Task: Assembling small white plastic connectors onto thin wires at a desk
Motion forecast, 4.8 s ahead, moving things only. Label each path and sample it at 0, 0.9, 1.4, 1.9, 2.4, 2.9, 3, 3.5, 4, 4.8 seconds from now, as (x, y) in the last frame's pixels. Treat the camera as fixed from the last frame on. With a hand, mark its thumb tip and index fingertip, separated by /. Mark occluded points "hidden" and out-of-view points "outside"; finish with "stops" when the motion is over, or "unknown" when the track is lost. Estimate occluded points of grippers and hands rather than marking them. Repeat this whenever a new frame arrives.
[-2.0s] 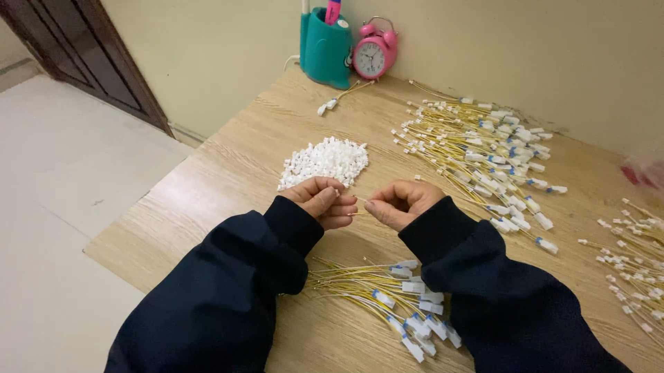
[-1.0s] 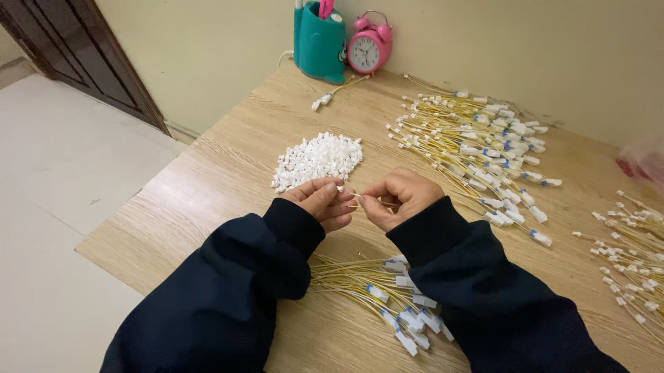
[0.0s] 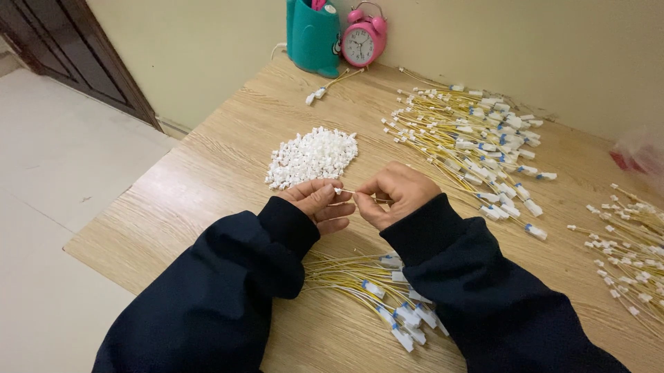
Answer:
right hand: (359, 192)/(359, 190) (356, 196)/(360, 201) (350, 199)/(347, 194) (339, 210)/(344, 206) (358, 194)/(360, 191) (358, 192)/(362, 194) (358, 192)/(361, 196) (363, 192)/(361, 195) (360, 193)/(358, 196) (359, 195)/(362, 198)

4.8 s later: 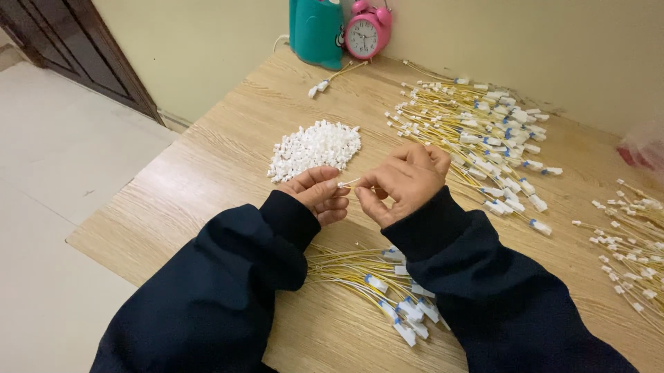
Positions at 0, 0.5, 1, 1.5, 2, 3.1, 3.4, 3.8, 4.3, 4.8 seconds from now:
yellow and white wire pair with plug: (375, 183) (374, 184) (391, 174) (444, 184) (444, 184) hidden hidden hidden hidden hidden
small white plastic connector: (341, 184) (343, 186) (348, 177) (410, 168) stops
yellow and white wire pair with plug: hidden hidden hidden hidden (352, 236) (364, 188) (359, 193) (373, 192) (368, 197) (371, 198)
bunch of yellow wires with plugs: (377, 280) (377, 280) (377, 280) (377, 280) (360, 262) stops
left hand: (333, 186)/(335, 175) (334, 186)/(336, 176) (328, 184)/(330, 173) (345, 299)/(354, 236) (330, 248)/(329, 245) (316, 189)/(318, 183) (326, 193)/(326, 188) (334, 194)/(330, 183) (340, 203)/(338, 200) (274, 177)/(277, 166)
right hand: (360, 186)/(364, 188) (358, 190)/(362, 190) (365, 177)/(370, 173) (400, 248)/(392, 227) (386, 243)/(377, 230) (421, 185)/(410, 178) (387, 189)/(383, 170) (363, 186)/(363, 189) (356, 193)/(355, 192) (360, 194)/(362, 193)

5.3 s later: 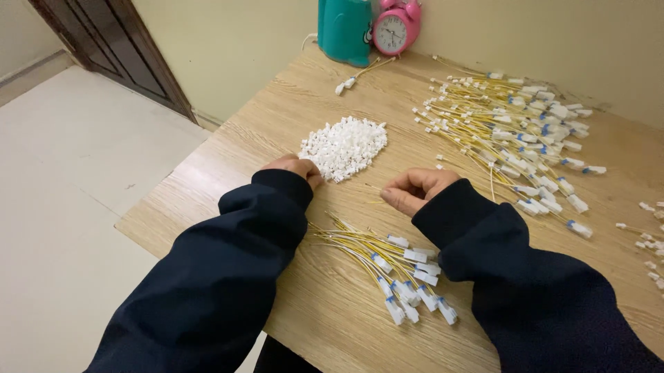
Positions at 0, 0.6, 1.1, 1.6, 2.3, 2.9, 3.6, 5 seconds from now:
small white plastic connector: hidden (358, 185) (362, 192) stops
left hand: (319, 177)/(316, 176) (359, 188)/(359, 176) (359, 197)/(362, 185) (361, 198)/(366, 187) (364, 201)/(368, 191) (360, 195)/(362, 186) stops

